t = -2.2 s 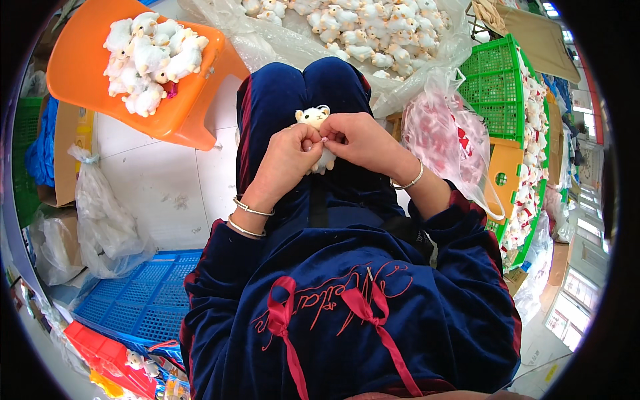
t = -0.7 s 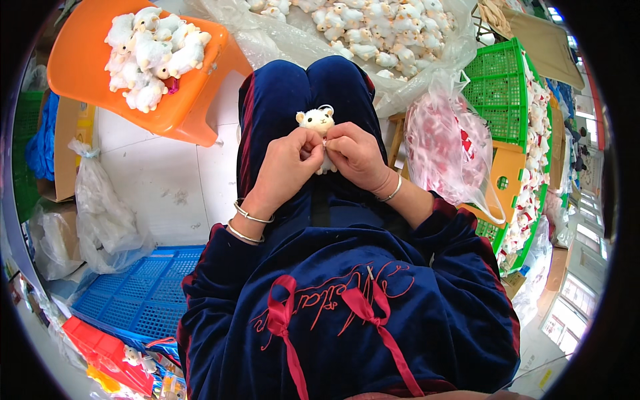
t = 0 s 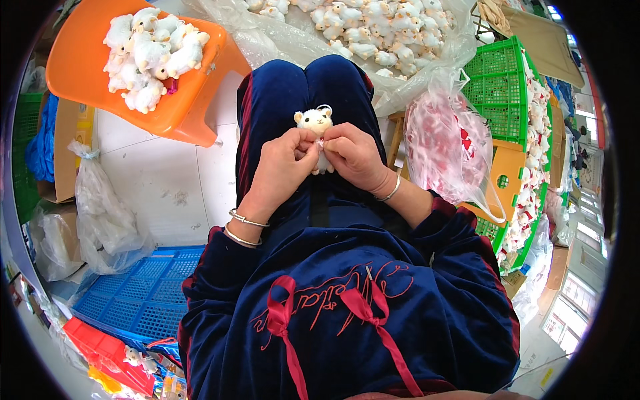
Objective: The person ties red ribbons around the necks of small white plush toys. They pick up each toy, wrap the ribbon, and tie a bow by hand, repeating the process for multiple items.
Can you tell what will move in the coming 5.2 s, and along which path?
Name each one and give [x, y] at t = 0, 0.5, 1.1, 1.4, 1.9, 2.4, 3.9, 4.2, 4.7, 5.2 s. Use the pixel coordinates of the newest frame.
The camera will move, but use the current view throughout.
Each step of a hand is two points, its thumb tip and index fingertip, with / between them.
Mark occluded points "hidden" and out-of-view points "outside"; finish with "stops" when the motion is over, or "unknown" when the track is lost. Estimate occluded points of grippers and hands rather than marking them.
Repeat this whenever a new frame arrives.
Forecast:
left hand: [317, 145]/[315, 144] [317, 146]/[316, 144] [317, 146]/[317, 144] [310, 147]/[307, 147] [315, 148]/[309, 147] [313, 147]/[308, 144] [318, 146]/[317, 150] [319, 148]/[316, 150] [310, 154]/[304, 153] [316, 149]/[312, 148]
right hand: [324, 151]/[330, 149] [328, 152]/[327, 138] [328, 147]/[323, 138] [335, 144]/[327, 136] [346, 139]/[347, 135] [338, 149]/[337, 150] [324, 148]/[329, 151] stops

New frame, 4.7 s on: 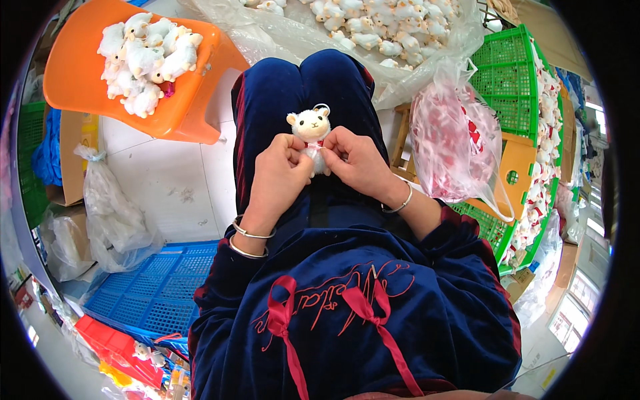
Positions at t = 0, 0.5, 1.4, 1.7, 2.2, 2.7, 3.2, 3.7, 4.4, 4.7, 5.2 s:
red cape with pink ribbon: [315, 146] [321, 144] [321, 143] [319, 145] [323, 144] [324, 144] [327, 144] [322, 145] [328, 147] [321, 142] [323, 145]
left hand: [308, 152]/[302, 152] [314, 147]/[310, 147] [313, 140]/[309, 148] [306, 141]/[303, 152] [319, 145]/[309, 153] [322, 150]/[310, 153] [322, 150]/[311, 154] [307, 136]/[313, 151] [319, 146]/[309, 152] [312, 140]/[312, 153] [311, 140]/[313, 155]
right hand: [321, 153]/[327, 152] [323, 150]/[330, 150] [325, 147]/[331, 150] [328, 142]/[333, 148] [338, 151]/[340, 148] [334, 155]/[341, 149] [336, 149]/[341, 141] [331, 137]/[333, 143] [341, 127]/[341, 135] [327, 136]/[334, 144] [330, 136]/[337, 142]

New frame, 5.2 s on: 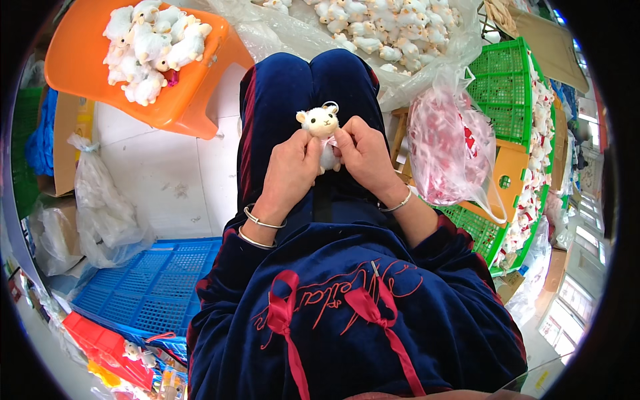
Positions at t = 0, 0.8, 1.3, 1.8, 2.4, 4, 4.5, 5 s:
left hand: [317, 136]/[318, 151] [320, 141]/[318, 143] [313, 136]/[315, 148] [320, 139]/[319, 143] [325, 137]/[309, 140] [316, 142]/[310, 147] stops

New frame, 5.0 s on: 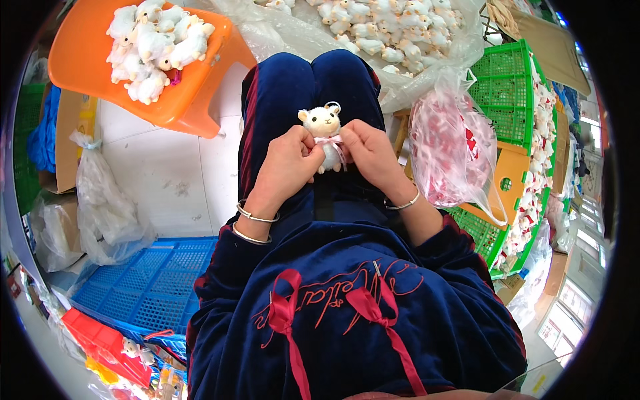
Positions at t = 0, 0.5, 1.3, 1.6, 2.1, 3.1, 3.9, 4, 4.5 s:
white plush lamb toy: [325, 137] [324, 137] [325, 137] [327, 137] [325, 138] [503, 117] hidden hidden hidden
red cape with pink ribbon: [330, 141] [331, 139] [325, 144] [337, 142] [330, 144] [508, 122] hidden hidden hidden
left hand: [321, 146]/[312, 151] [316, 136]/[308, 131] [323, 140]/[313, 130] [323, 135]/[315, 146] [321, 142]/[314, 146] [290, 136]/[277, 94] [138, 27]/[124, 23] [135, 24]/[120, 28] [126, 30]/[106, 39]
right hand: [342, 132]/[342, 140] [341, 147]/[344, 145] [338, 139]/[339, 143] [343, 131]/[340, 143] [335, 136]/[341, 146] [490, 138]/[486, 127] [440, 151]/[445, 155] [442, 155]/[448, 160] [440, 151]/[440, 156]

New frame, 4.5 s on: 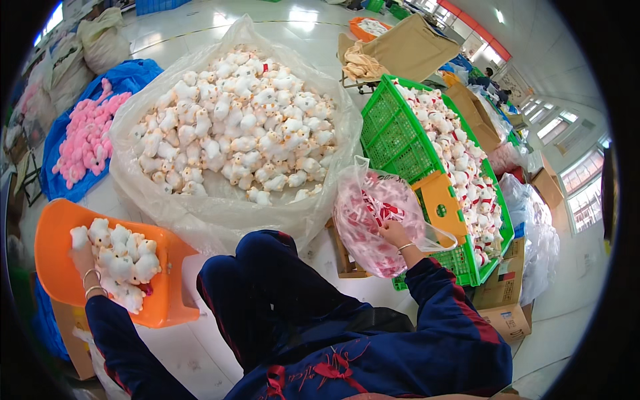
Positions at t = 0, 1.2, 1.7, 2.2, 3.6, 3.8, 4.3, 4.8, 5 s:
white plush lamb toy: [80, 239] [280, 307] [284, 320] [284, 320] [284, 320] [284, 320] [284, 320] [280, 305] [281, 304]
red cape with pink ribbon: [386, 215] [326, 260] [288, 284] [265, 273] [274, 279] [276, 277] [266, 265] [277, 290] [281, 286]
left hand: [87, 240]/[73, 247] [263, 304]/[250, 312] [288, 290]/[289, 288] [266, 287]/[266, 277] [267, 287]/[263, 278] [260, 290]/[260, 284] [251, 285]/[247, 284] [283, 317]/[281, 297] [287, 314]/[275, 294]
right hand: [378, 229]/[381, 231] [331, 242]/[329, 248] [290, 266]/[291, 266] [278, 288]/[270, 279] [287, 284]/[273, 268] [284, 290]/[269, 266] [282, 272]/[281, 266] [294, 292]/[286, 287] [290, 288]/[283, 280]

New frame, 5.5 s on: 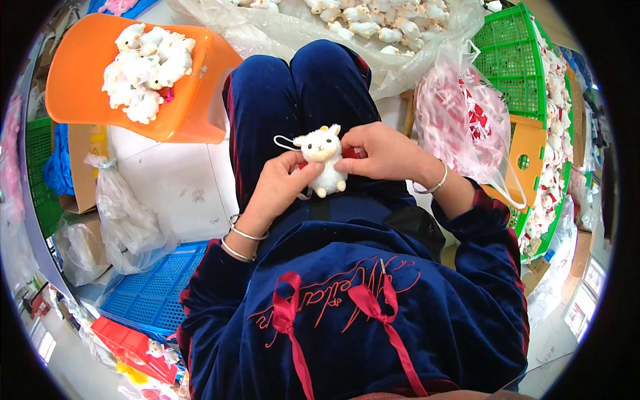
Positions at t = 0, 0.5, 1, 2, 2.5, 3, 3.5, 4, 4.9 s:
red cape with pink ribbon: [348, 154] [305, 177] [308, 177] [331, 166] [326, 166] [329, 162] [323, 161] [329, 155] [334, 154]
left hand: [320, 165]/[316, 161] [325, 178]/[311, 177] [324, 180]/[308, 178] [325, 167]/[316, 170] [319, 168]/[316, 165] [331, 163]/[332, 155] [336, 163]/[336, 152] [335, 163]/[331, 155] [331, 162]/[330, 153]
right hand: [340, 168]/[351, 159] [350, 170]/[354, 163] [344, 175]/[349, 175] [338, 170]/[339, 166] [332, 166]/[335, 162] [335, 166]/[337, 163] [339, 157]/[335, 155] [337, 154]/[340, 150] [347, 146]/[351, 154]

